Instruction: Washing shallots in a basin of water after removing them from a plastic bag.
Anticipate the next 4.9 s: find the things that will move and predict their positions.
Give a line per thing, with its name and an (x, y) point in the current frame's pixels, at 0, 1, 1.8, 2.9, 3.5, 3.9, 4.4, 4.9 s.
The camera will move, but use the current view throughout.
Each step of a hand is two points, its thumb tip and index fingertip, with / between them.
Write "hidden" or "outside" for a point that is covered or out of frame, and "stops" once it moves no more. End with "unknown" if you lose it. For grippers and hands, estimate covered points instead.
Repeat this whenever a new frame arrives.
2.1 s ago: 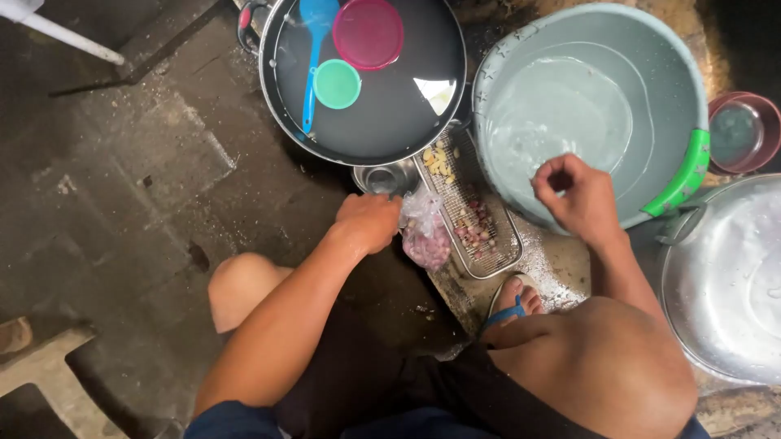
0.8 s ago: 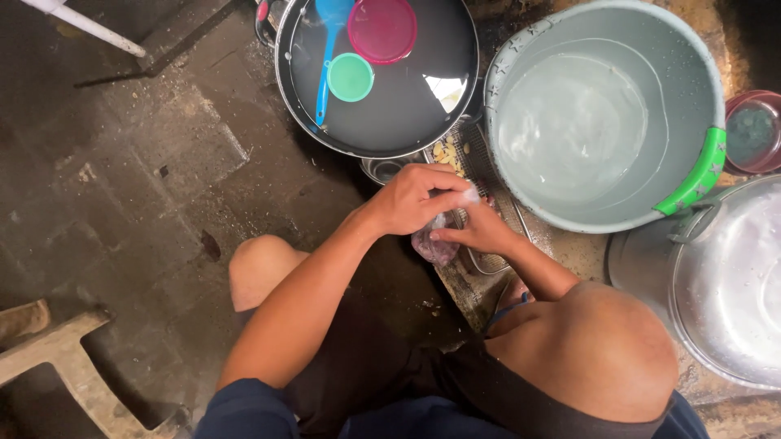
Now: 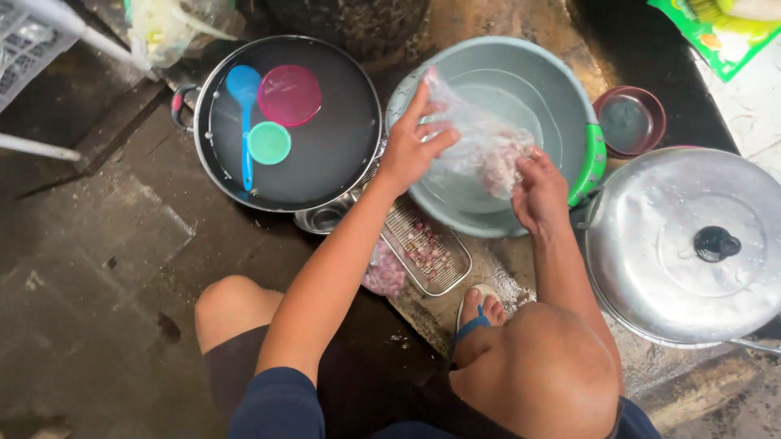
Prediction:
clear plastic bag: (480, 144) (511, 140) (511, 136) (497, 138) (495, 151) (491, 150) (493, 148) (514, 140)
left hand: (454, 138)/(426, 81) (492, 114)/(492, 114) (491, 107)/(487, 112) (488, 106)/(486, 111) (492, 122)/(498, 114) (487, 131)/(496, 124) (481, 131)/(495, 117) (497, 110)/(501, 109)
right hand: (522, 164)/(527, 148) (540, 138)/(542, 136) (562, 118)/(560, 112) (512, 135)/(518, 99) (512, 121)/(513, 111) (503, 129)/(514, 131) (502, 131)/(518, 140) (542, 132)/(539, 124)

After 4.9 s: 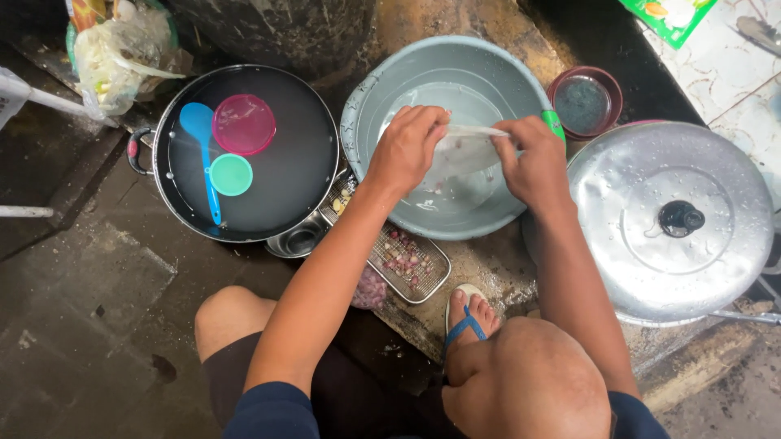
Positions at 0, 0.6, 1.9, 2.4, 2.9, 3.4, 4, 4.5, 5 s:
clear plastic bag: (469, 151) (480, 149) (448, 144) (447, 141) (454, 143) (454, 143) (462, 180) hidden hidden
left hand: (444, 125)/(448, 123) (463, 133)/(468, 126) (447, 169)/(427, 125) (432, 143)/(417, 120) (438, 135)/(421, 121) (458, 149)/(447, 130) (459, 169)/(458, 149) (437, 227)/(433, 196) (343, 262)/(346, 243)
right hand: (498, 138)/(493, 131) (528, 129)/(533, 123) (472, 153)/(472, 153) (460, 168)/(465, 167) (457, 170)/(467, 162) (486, 149)/(474, 131) (474, 162)/(468, 157) (427, 182)/(420, 183) (480, 310)/(506, 273)

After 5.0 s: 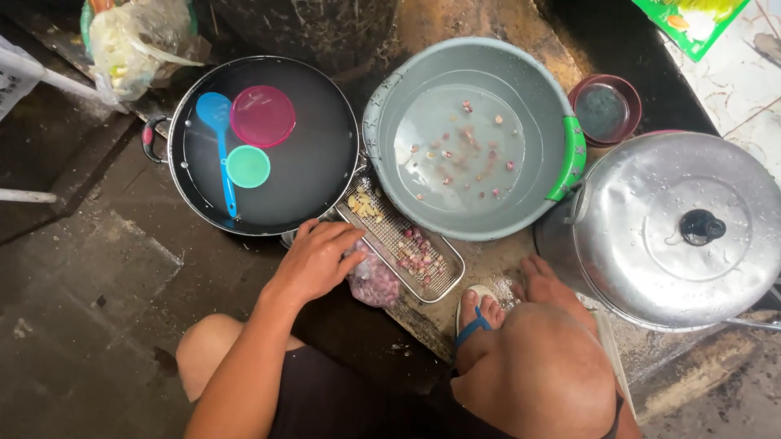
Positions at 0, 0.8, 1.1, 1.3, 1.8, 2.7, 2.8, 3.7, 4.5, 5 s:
handful of peeled shallots: hidden hidden hidden hidden (448, 176) (452, 199) (452, 197) (436, 198) (411, 270) hidden
left hand: (361, 255)/(363, 235) (330, 291)/(324, 262) (331, 288)/(323, 258) (332, 287)/(324, 259) (332, 281)/(326, 253) (338, 276)/(331, 247) stops
right hand: (498, 304)/(525, 268) (430, 155)/(445, 134) (435, 201)/(424, 187) (443, 203)/(442, 202) (448, 174)/(439, 169) (442, 186)/(444, 198) (439, 180)/(444, 195) (447, 190)/(427, 189) (434, 268)/(421, 260) (471, 178)/(485, 169)

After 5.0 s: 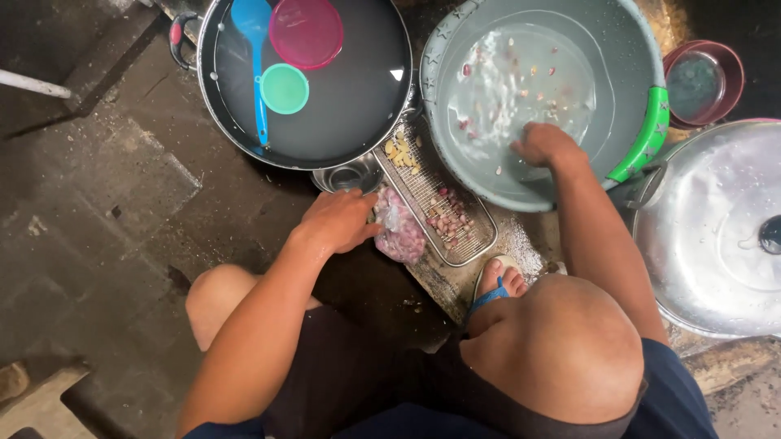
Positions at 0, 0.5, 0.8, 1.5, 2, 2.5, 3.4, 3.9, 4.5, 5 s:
right hand: (514, 143)/(528, 136) (473, 176)/(474, 172) (495, 159)/(490, 156) (493, 165)/(488, 166) (493, 142)/(479, 144) (488, 159)/(478, 154) (517, 146)/(518, 147) (506, 156)/(504, 160) (461, 237)/(432, 230) (446, 146)/(445, 133)

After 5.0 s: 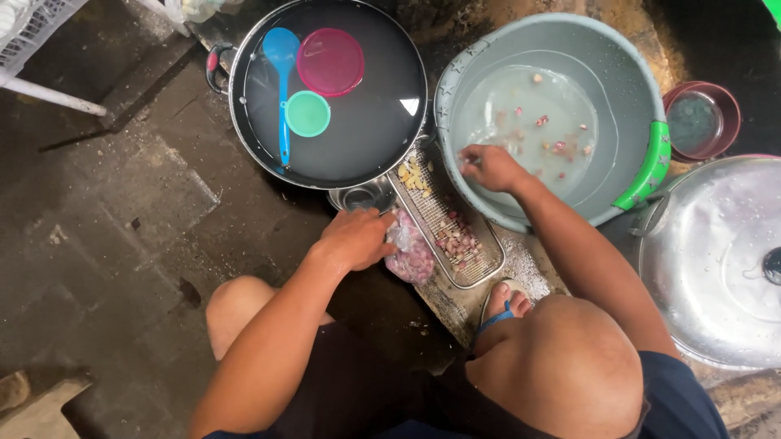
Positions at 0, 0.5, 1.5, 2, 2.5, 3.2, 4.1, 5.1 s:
right hand: (463, 171)/(462, 159) (486, 207)/(480, 191) (499, 190)/(503, 182) (505, 194)/(491, 194) (499, 231)/(489, 223) (537, 172)/(543, 152) (506, 172)/(505, 170) (493, 160)/(491, 153)

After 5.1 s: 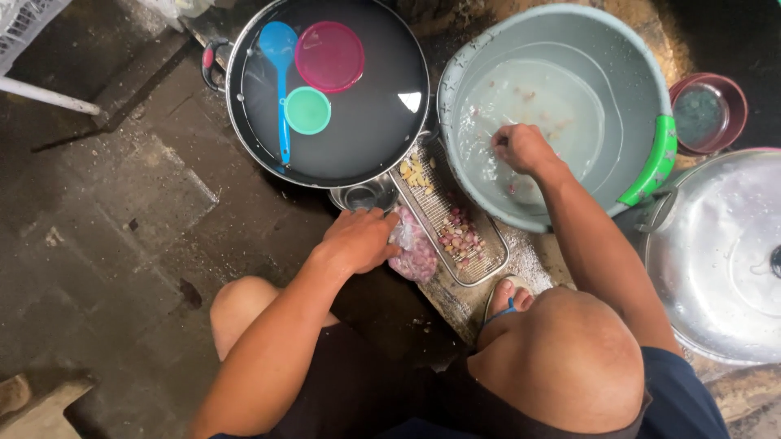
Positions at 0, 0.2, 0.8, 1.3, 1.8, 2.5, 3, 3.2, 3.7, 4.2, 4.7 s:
right hand: (496, 154)/(494, 147) (525, 143)/(522, 135) (483, 257)/(457, 253) (515, 194)/(504, 177) (504, 203)/(494, 191) (502, 182)/(497, 178) (517, 216)/(500, 207) (469, 262)/(466, 254) (529, 192)/(522, 180) (517, 204)/(517, 200) (519, 175)/(510, 179)

